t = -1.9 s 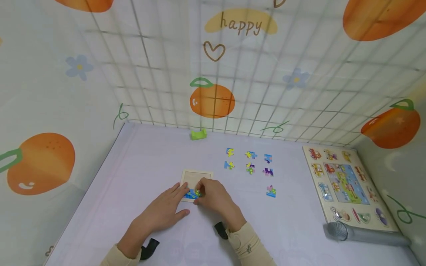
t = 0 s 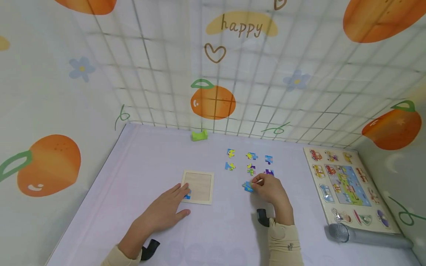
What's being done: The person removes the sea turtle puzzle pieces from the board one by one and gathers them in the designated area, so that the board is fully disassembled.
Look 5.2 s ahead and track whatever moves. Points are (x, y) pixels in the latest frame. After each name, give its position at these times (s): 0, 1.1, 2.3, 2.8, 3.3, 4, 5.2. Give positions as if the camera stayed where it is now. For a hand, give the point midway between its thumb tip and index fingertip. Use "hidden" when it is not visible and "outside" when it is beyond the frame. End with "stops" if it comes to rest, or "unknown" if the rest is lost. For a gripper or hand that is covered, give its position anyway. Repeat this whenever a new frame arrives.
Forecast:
blue corner puzzle piece: (188, 195) (188, 195) (188, 195) (185, 192) (185, 192) (193, 191) (226, 184)
right hand: (251, 186) (246, 182) (186, 193) (185, 193) (184, 190) (194, 184) (226, 179)

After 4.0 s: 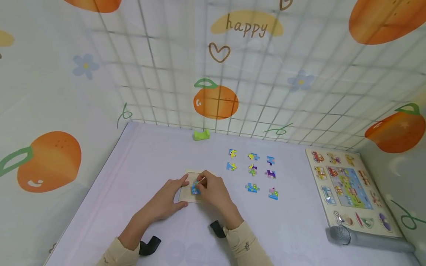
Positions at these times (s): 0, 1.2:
blue corner puzzle piece: (195, 190) (228, 184)
right hand: (195, 184) (227, 179)

